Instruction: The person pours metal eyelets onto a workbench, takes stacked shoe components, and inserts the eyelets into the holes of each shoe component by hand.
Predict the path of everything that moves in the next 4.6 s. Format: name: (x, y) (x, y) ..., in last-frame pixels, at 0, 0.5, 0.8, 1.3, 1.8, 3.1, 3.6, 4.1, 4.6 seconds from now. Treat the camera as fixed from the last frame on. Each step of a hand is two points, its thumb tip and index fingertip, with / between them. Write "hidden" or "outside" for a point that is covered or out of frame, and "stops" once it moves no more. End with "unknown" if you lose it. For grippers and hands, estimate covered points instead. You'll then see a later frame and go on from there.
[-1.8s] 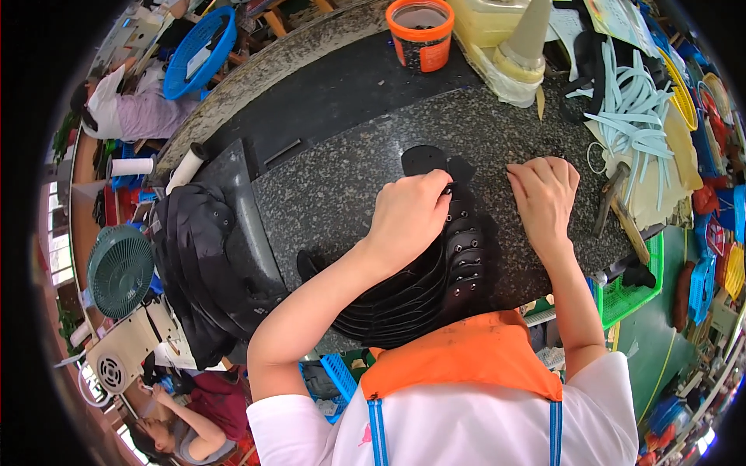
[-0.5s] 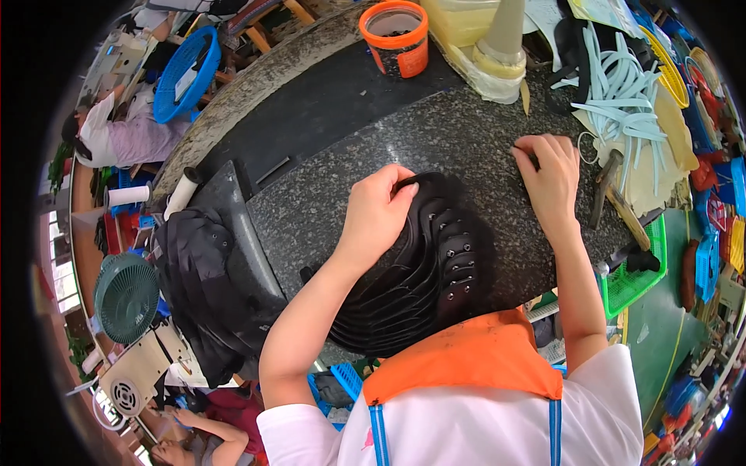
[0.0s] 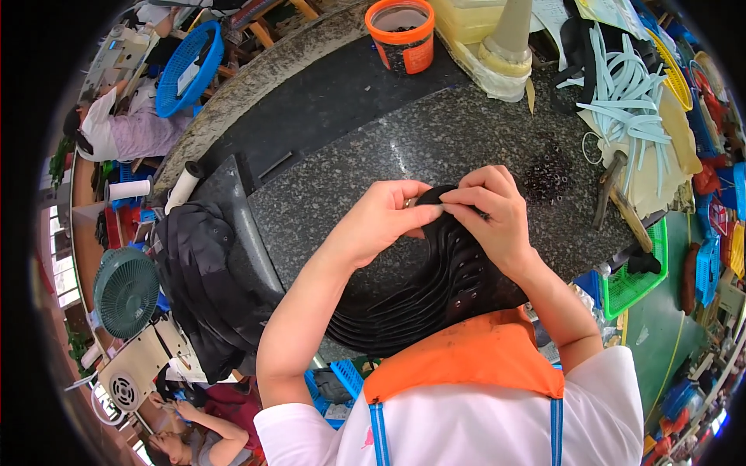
fanned stack of black shoe components: (422, 285) (420, 287) (418, 291) (416, 288) (419, 294) (363, 211) (350, 220) (354, 217) (360, 206)
left hand: (438, 209)/(443, 202) (429, 187)/(430, 188) (444, 192)/(436, 190) (439, 194)/(439, 194) (383, 364)/(392, 288) (382, 291)/(376, 280) (390, 303)/(386, 288) (397, 296)/(390, 270) (370, 278)/(351, 272)
right hand: (454, 205)/(454, 193) (526, 181)/(530, 156) (531, 179)/(530, 166) (532, 179)/(531, 168) (530, 183)/(532, 176) (401, 280)/(397, 268) (405, 299)/(387, 298) (392, 279)/(378, 273) (415, 242)/(406, 232)

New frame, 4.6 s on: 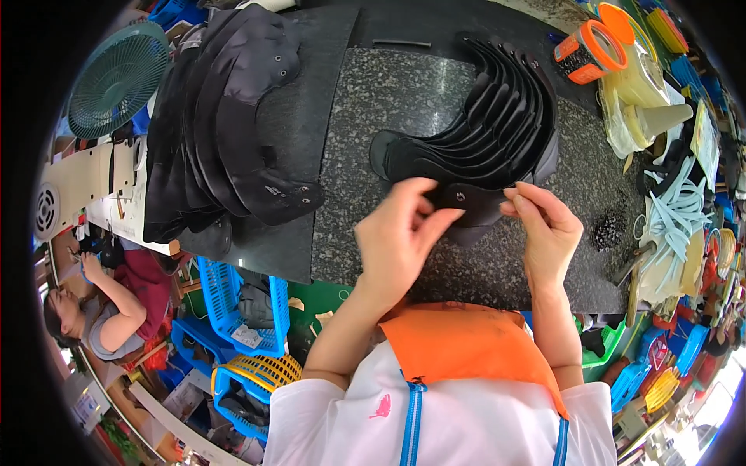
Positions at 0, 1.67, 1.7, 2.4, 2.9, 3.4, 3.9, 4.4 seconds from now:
fanned stack of black shoe components: (492, 134) (499, 142) (499, 141) (512, 137) (498, 144) (505, 146) (510, 136) (509, 131)
left hand: (446, 206)/(433, 188) (447, 210)/(442, 203) (448, 210)/(443, 203) (482, 237)/(484, 200) (456, 195)/(451, 187) (434, 201)/(414, 192) (464, 233)/(470, 211) (476, 219)/(477, 206)
right hand: (517, 200)/(514, 186) (597, 212)/(605, 201) (597, 213)/(603, 202) (501, 218)/(505, 204) (586, 218)/(602, 200) (596, 221)/(599, 219) (478, 226)/(481, 214) (490, 215)/(489, 189)

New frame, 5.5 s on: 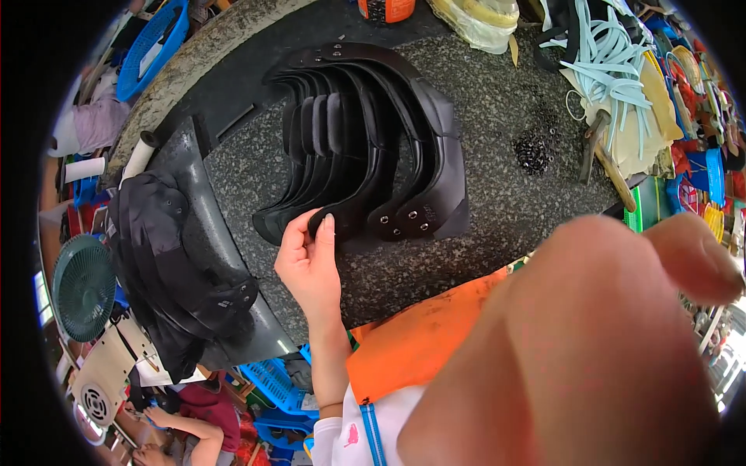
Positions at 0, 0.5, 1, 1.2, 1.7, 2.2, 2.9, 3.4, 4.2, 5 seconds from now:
fanned stack of black shoe components: (367, 151) (358, 148) (364, 149) (364, 149) (364, 148) (353, 146) (344, 131) (331, 133) (341, 136) (358, 146)
left hand: (331, 218)/(325, 210) (317, 221)/(312, 216) (319, 247)/(273, 234) (314, 244)/(277, 230) (329, 242)/(315, 243) (336, 248)/(334, 230) (350, 227)/(343, 213) (342, 228)/(342, 215) (313, 232)/(280, 229) (311, 225)/(304, 224)
right hand: (690, 279)/(668, 351) (512, 103)/(508, 79) (503, 141)/(500, 122) (509, 139)/(507, 128) (511, 133)/(512, 127) (424, 190)/(414, 184) (351, 219)/(338, 211) (348, 222)/(306, 209) (338, 213)/(324, 202) (513, 146)/(524, 112)

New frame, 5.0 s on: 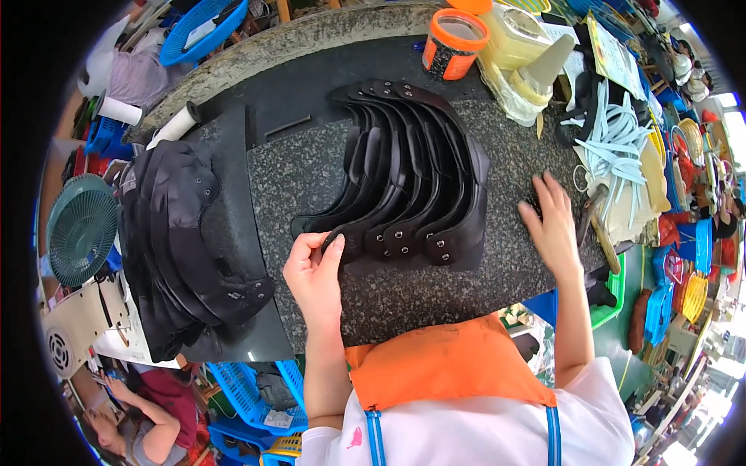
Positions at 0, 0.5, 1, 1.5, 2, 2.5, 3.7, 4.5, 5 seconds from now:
fanned stack of black shoe components: (408, 181) (409, 177) (405, 180) (402, 182) (394, 173) (400, 170) (390, 177) (404, 182) (404, 167)
left hand: (345, 240)/(338, 238) (350, 262)/(347, 251) (355, 266)/(355, 253) (361, 263)/(362, 250) (367, 257)/(366, 253) (339, 250)/(310, 240) (348, 259)/(357, 245) (360, 254)/(358, 241) (367, 244)/(361, 229)
right hand: (527, 207)/(541, 178) (527, 204)/(530, 199) (529, 188)/(530, 183) (496, 192)/(500, 185) (387, 253)/(378, 245) (407, 229)/(393, 213) (368, 263)/(368, 251) (442, 288)/(440, 280) (369, 236)/(356, 224)

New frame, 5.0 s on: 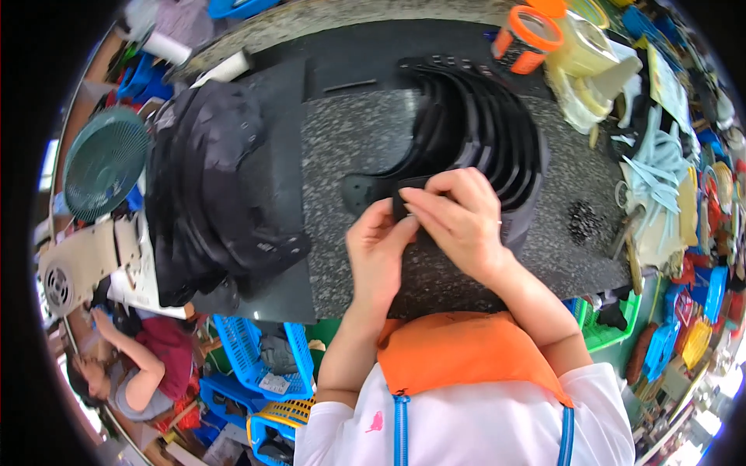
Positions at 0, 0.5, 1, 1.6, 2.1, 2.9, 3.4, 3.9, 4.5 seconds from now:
fanned stack of black shoe components: (472, 146) (480, 151) (469, 158) (465, 158) (473, 159) (472, 165) (469, 163) (473, 160) (466, 149)
left hand: (416, 217)/(413, 201) (405, 213)/(400, 201) (387, 192)/(382, 187) (374, 220)/(337, 193) (392, 232)/(359, 202) (382, 228)/(377, 222) (381, 231)/(377, 223) (389, 230)/(386, 221) (419, 234)/(416, 206)
right hand: (422, 209)/(414, 193) (429, 220)/(407, 197) (600, 199)/(609, 193) (602, 203)/(600, 212) (586, 184)/(589, 182) (609, 232)/(620, 214) (605, 227)/(608, 223) (606, 219)/(607, 212) (434, 226)/(420, 209)

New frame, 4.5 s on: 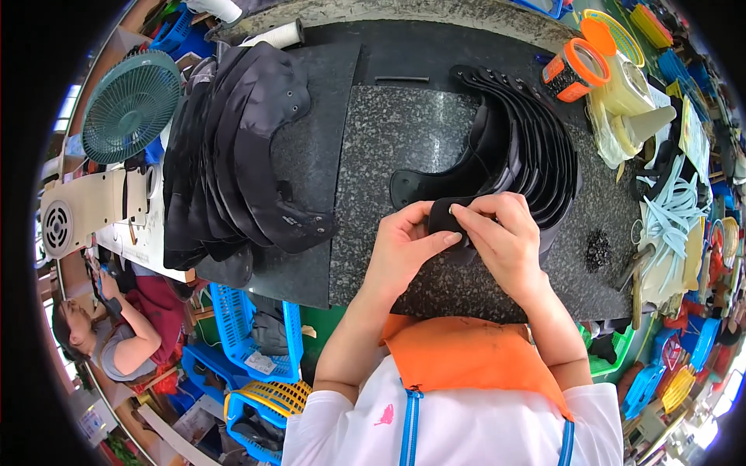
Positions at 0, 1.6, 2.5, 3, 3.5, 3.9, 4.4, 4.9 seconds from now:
fanned stack of black shoe components: (513, 163) (519, 180) (527, 163) (521, 171) (516, 153) stops
pile of dark gray shoe uppers: (231, 157) (231, 157) (231, 157) (231, 157) (231, 157) (231, 157) (231, 157) (190, 172)
short dark metal punch rod: (401, 79) (401, 79) (401, 79) (401, 79) (408, 78) (409, 61) hidden hidden
left hand: (455, 235)/(456, 208) (421, 227)/(420, 218) (443, 230)/(444, 204) (428, 208)/(424, 203) (410, 82)/(398, 76) (397, 67)/(403, 60) (157, 186)/(186, 193) (171, 199)/(149, 177)
right hand: (471, 230)/(464, 211) (591, 242)/(610, 227) (461, 220)/(454, 202) (572, 204)/(577, 185) (585, 218)/(593, 199) (598, 213)/(602, 193) (295, 146)/(316, 156) (190, 129)/(195, 150)

